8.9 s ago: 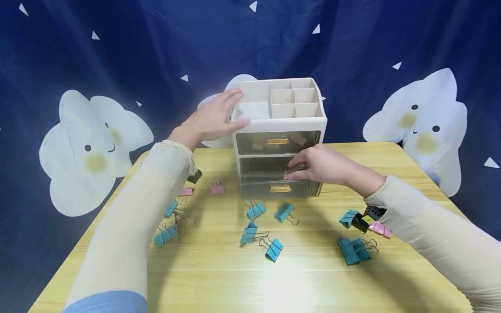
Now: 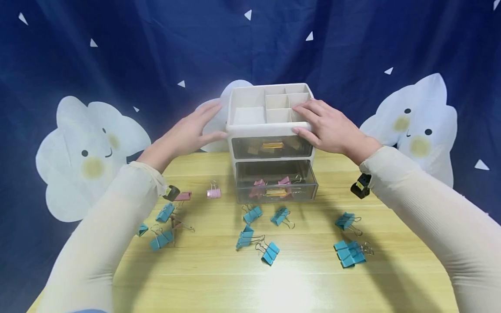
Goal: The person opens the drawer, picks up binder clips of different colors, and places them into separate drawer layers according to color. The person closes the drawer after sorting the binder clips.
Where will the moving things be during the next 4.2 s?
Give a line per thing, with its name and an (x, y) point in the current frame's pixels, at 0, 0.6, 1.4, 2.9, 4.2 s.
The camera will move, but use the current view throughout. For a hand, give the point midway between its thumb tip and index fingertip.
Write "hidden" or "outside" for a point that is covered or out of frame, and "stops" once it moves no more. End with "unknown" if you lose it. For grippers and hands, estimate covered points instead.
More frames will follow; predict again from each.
pink binder clip: (214, 192) (214, 192) (214, 192) (220, 199) (235, 171)

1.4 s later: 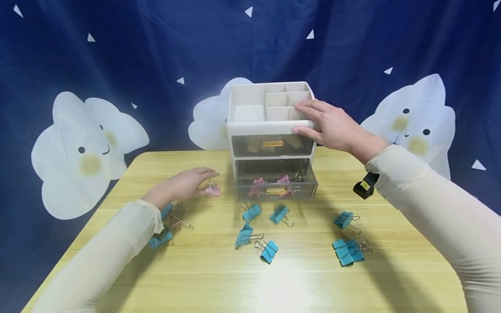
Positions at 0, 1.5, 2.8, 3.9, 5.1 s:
pink binder clip: (213, 190) (219, 198) (235, 169) (256, 178) (258, 183)
left hand: (214, 184) (219, 200) (234, 170) (256, 179) (202, 173)

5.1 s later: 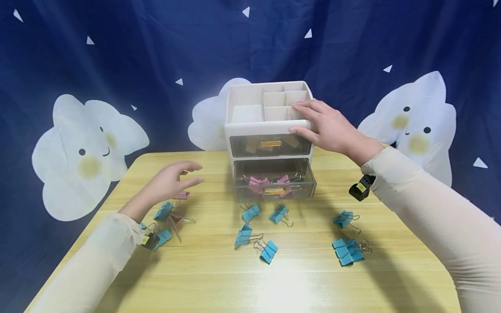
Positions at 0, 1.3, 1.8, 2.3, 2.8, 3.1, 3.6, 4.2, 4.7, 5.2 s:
pink binder clip: (181, 195) (183, 195) (181, 194) (181, 183) (187, 178) (195, 176) (204, 168) (234, 165) (260, 170) (278, 170)
left hand: (200, 173) (180, 190) (176, 193) (178, 184) (185, 178) (193, 175) (203, 168) (231, 165) (257, 169) (276, 171)

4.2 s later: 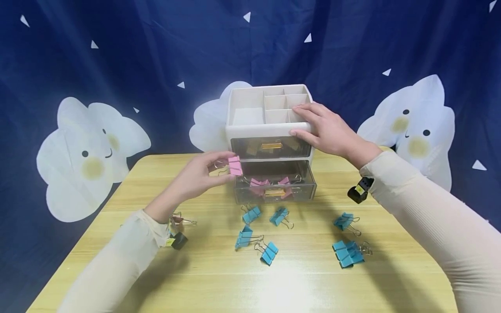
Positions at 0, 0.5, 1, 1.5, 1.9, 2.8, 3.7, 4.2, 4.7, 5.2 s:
pink binder clip: (235, 166) (260, 171) (278, 172) (288, 175) (284, 179) (274, 179) stops
left hand: (232, 167) (258, 171) (276, 172) (286, 175) (281, 175) (222, 167) (182, 200) (175, 217) (179, 227) (184, 227)

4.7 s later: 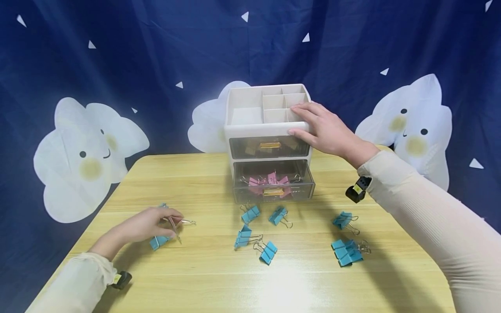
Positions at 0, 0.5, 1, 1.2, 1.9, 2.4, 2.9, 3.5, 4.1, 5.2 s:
pink binder clip: (174, 223) (178, 223) (184, 224) (186, 222) (193, 216) (193, 210) (200, 191) (230, 176) (278, 169) (290, 173)
left hand: (177, 227) (183, 227) (187, 224) (187, 219) (192, 216) (194, 211) (201, 189) (233, 173) (283, 166) (286, 165)

